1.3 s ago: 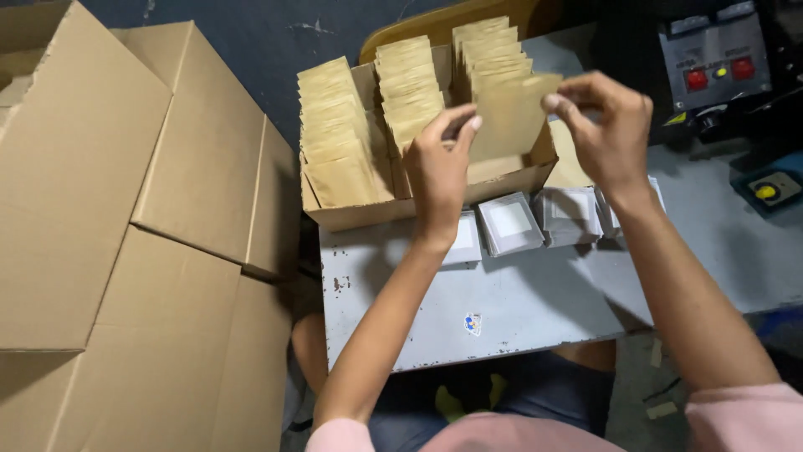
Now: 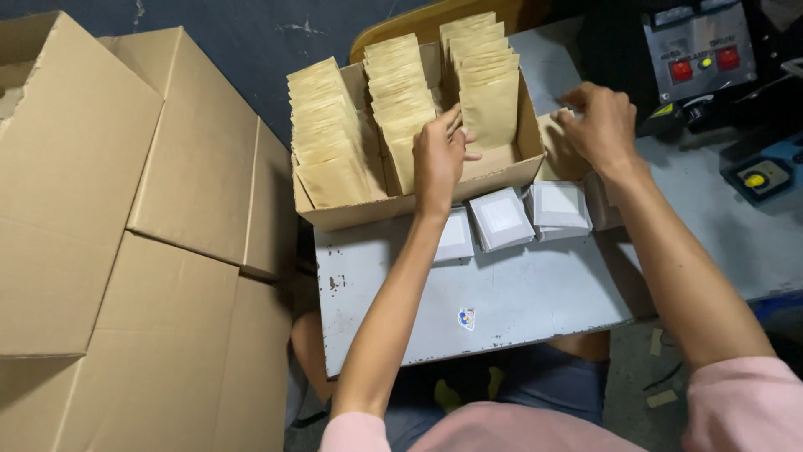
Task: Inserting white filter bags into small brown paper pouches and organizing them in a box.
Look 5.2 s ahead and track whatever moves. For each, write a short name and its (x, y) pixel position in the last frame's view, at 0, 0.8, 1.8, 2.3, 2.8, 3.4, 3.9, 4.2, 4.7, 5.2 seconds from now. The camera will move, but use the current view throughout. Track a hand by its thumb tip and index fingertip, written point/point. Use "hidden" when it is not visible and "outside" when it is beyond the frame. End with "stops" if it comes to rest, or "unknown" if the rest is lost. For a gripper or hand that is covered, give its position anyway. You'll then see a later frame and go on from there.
small brown paper pouch: (561, 146) (560, 140) (437, 282) (425, 296) (424, 297) (421, 301) (422, 302) (425, 299) (435, 302) (455, 295)
left hand: (460, 131)/(457, 102) (412, 208)/(410, 190) (424, 297)/(413, 290) (397, 297)/(397, 295) (396, 296)/(397, 297) (382, 299)/(391, 302) (384, 301)/(392, 300) (389, 301)/(395, 299) (398, 303)/(404, 300) (414, 307)/(414, 303)
right hand: (554, 114)/(563, 100) (577, 130)/(586, 118) (478, 280)/(478, 274) (466, 295)/(479, 281) (460, 301)/(465, 275) (462, 293)/(463, 291) (463, 294)/(464, 292) (466, 297)/(464, 282) (468, 300)/(461, 299) (505, 276)/(482, 279)

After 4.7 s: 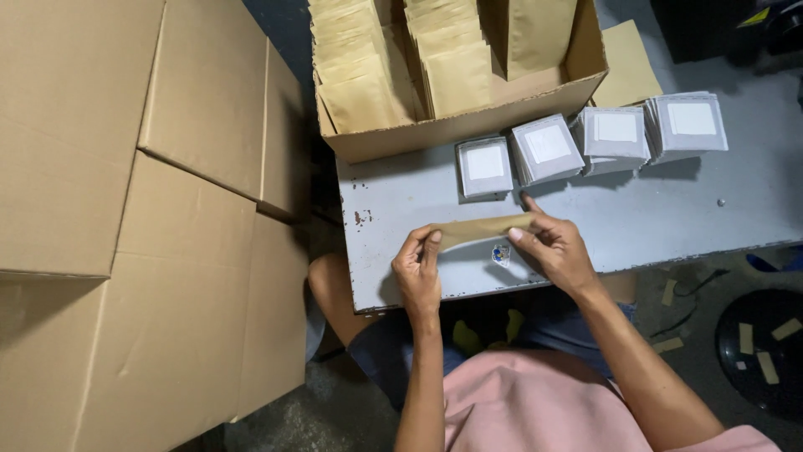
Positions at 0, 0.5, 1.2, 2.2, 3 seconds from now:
small brown paper pouch: (481, 230) (503, 222) (429, 216) (387, 215) (408, 214)
white filter bag: (484, 166) (484, 166) (484, 166) (496, 187) (478, 228)
left hand: (436, 232)/(442, 230) (454, 236)/(453, 233) (443, 221)/(390, 189) (384, 215)/(349, 208) (405, 209)/(373, 207)
right hand: (512, 231)/(504, 230) (554, 206)/(526, 210) (443, 278)/(439, 230) (514, 193)/(517, 179) (475, 230)/(481, 227)

